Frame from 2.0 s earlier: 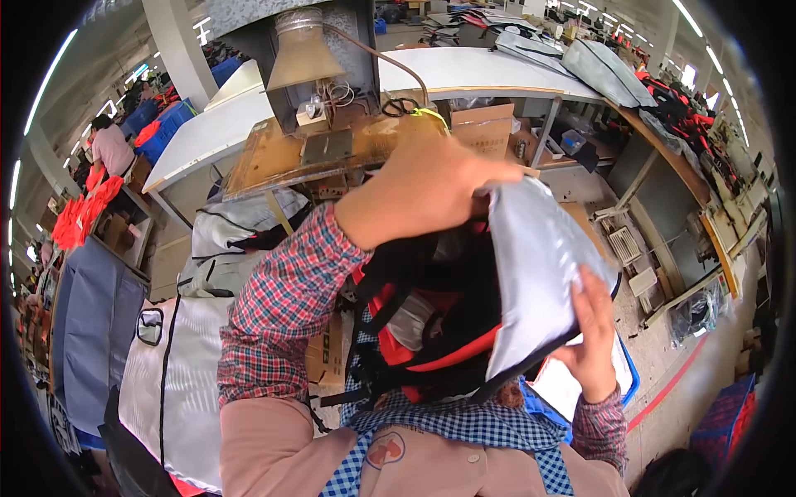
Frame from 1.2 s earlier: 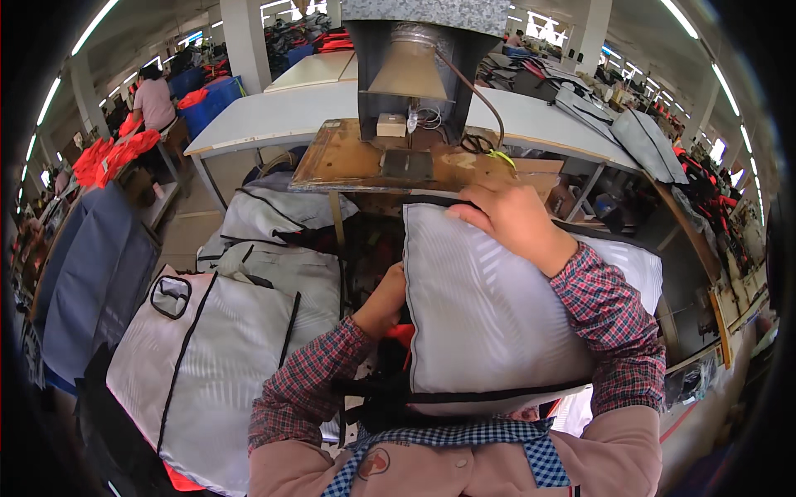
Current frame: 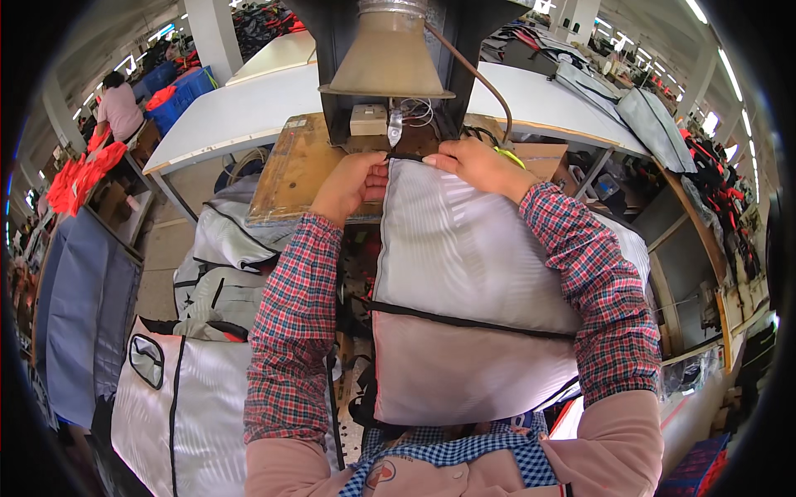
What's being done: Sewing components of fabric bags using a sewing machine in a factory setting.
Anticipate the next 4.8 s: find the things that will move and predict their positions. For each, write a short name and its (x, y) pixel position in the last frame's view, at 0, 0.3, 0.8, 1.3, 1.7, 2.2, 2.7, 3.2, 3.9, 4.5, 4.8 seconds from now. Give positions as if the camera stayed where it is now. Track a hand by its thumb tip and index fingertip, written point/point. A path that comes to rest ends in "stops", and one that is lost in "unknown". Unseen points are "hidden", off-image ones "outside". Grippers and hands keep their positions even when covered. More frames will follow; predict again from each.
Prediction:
silver-lined red and black fabric bag: (479, 292) (477, 285) (477, 282) (486, 290) (501, 316) (536, 312) (542, 299) (576, 285) (638, 72) (604, 117) (604, 117)
left hand: (383, 153)/(390, 164) (383, 147)/(390, 152) (382, 143)/(389, 149) (300, 199)/(294, 216) (509, 344)/(493, 345) (686, 325)/(685, 324) (675, 280)/(669, 274) (722, 304)/(718, 292) (558, 199)/(549, 186) (365, 355)/(361, 349) (241, 367)/(225, 356)
right hand: (431, 162)/(449, 165) (431, 154)/(449, 157) (430, 149)/(448, 153) (463, 169)/(477, 170) (529, 250)/(541, 239) (645, 420)/(662, 406) (657, 409)/(667, 389) (556, 438)/(627, 428) (597, 121)/(599, 110) (481, 162)/(484, 152) (500, 183)/(500, 164)

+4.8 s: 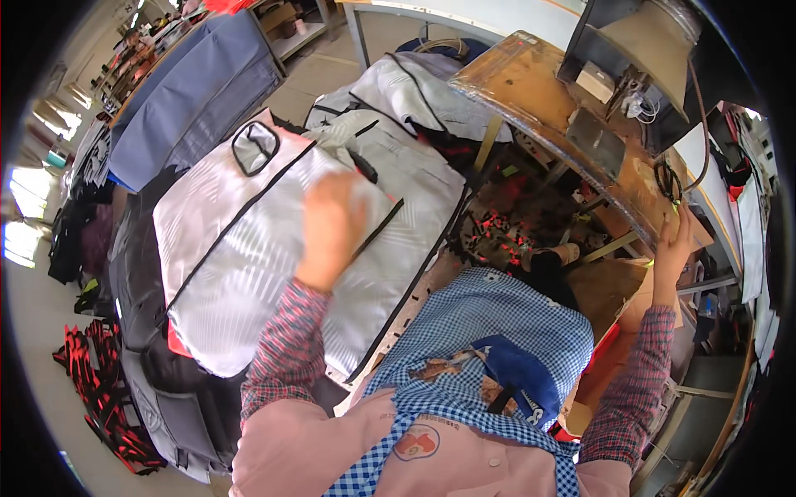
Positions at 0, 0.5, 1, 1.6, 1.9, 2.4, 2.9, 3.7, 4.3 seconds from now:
silver-lined red and black fabric bag: (255, 248) (272, 252) (148, 295) (615, 456) (617, 430) (565, 273) (544, 224) (539, 204) (537, 203)
left hand: (364, 199)/(355, 179) (261, 154)/(260, 149) unknown
right hand: (669, 219)/(679, 204) (581, 278)/(588, 259) (374, 347)/(375, 240) (522, 483)/(534, 443) (605, 326)/(595, 281) (637, 180)/(627, 178) (630, 132)/(617, 135) (618, 120)/(612, 126) (620, 118)/(614, 122)

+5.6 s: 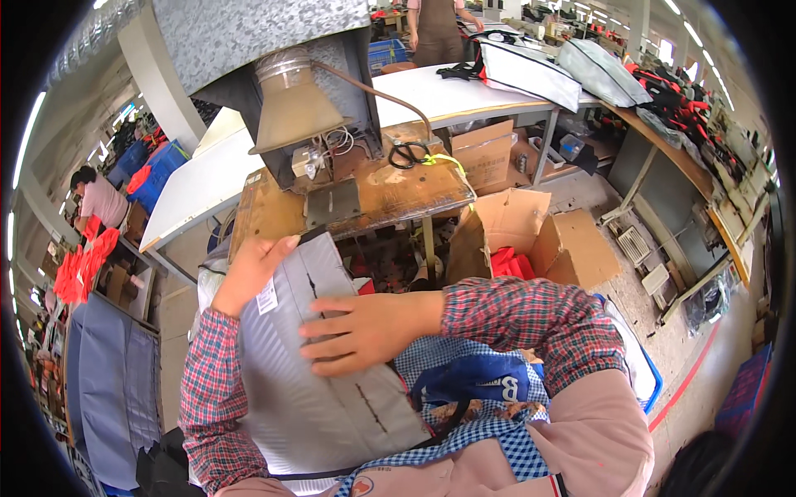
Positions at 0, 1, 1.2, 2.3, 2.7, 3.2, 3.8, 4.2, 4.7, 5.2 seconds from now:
silver-lined red and black fabric bag: (323, 373) (234, 378) (279, 346) (294, 296) (293, 293) (296, 290) (292, 299) (296, 307) (504, 332) (498, 347)
right hand: (343, 353)/(315, 357) (219, 321)/(219, 304) (296, 315)/(294, 309) (319, 184)/(324, 194) (320, 180)/(320, 186) (321, 175)/(320, 180) (373, 238)/(370, 214) (351, 264)/(341, 234) (596, 240)/(579, 224) (525, 261)/(518, 247)

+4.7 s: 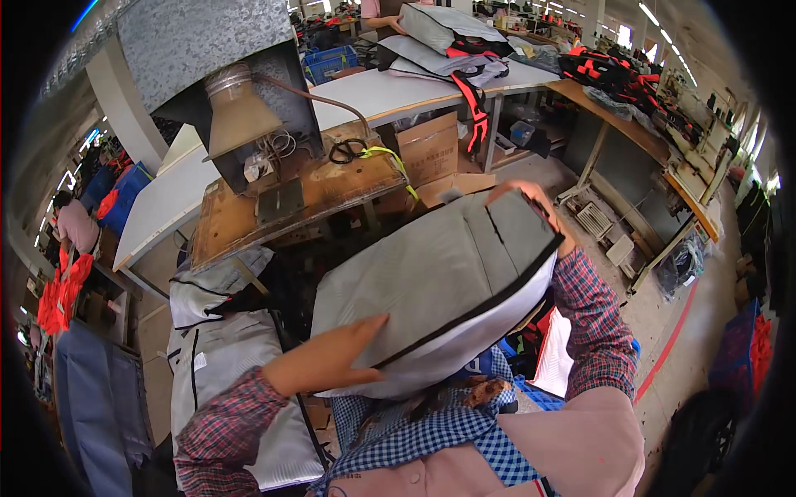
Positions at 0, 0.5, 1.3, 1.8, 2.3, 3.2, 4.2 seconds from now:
silver-lined red and black fabric bag: (429, 292) (438, 314) (383, 300) (358, 264) (352, 257) (353, 255) (440, 299)
left hand: (391, 372)/(388, 308) (484, 397)/(479, 379) (272, 234)/(275, 230) (261, 193)/(266, 199) (254, 187)/(257, 190) (226, 182)/(229, 183) (387, 273)/(407, 246)
right hand: (517, 198)/(499, 186) (455, 231)/(448, 219) (327, 220)/(349, 222) (315, 181)/(334, 185) (304, 174)/(325, 176) (309, 171)/(331, 177) (486, 282)/(478, 254)

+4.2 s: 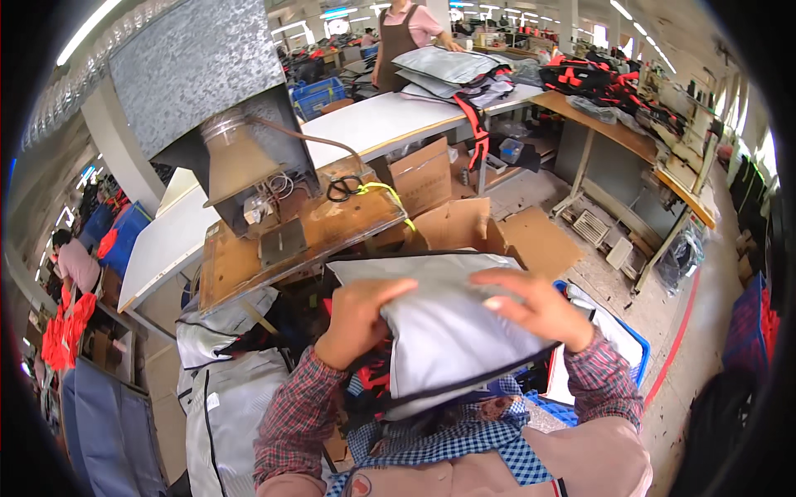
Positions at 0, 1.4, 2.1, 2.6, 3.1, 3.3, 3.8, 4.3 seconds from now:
silver-lined red and black fabric bag: (448, 329) (416, 304) (404, 292) (401, 290) (405, 289) (413, 293) (428, 310) (481, 250)
left hand: (394, 309)/(412, 282) (267, 242)/(274, 244) (263, 234)/(266, 238) (259, 228)/(263, 229) (220, 238)/(223, 240) (217, 303)/(218, 326) (369, 283)/(380, 275) (549, 206)/(542, 199)
right hand: (490, 309)/(480, 283) (343, 217)/(361, 210) (330, 208)/(348, 202) (325, 201)/(347, 197) (334, 196)/(353, 193) (359, 198)/(377, 196) (421, 218)/(419, 191) (460, 361)/(502, 321)

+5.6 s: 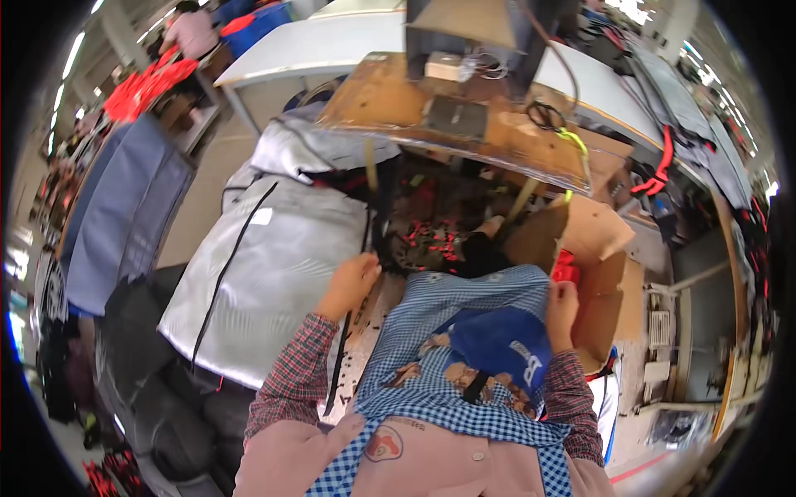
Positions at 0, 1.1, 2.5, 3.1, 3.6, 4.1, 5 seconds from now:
silver-lined fabric bag with black trim: (267, 280) (255, 288) (614, 365) (465, 200) (436, 186) stops
left hand: (372, 276)/(369, 265) (237, 235)/(237, 238) (374, 177)/(361, 161) (435, 116)/(424, 121) (427, 97)/(418, 104) (427, 93)/(422, 99) (400, 85)/(395, 94)
right hand: (550, 285)/(554, 290) (527, 295)/(529, 291) (435, 272)/(429, 222) (486, 109)/(479, 114) (467, 91)/(464, 97) (469, 88)/(464, 91) (510, 101)/(507, 112)

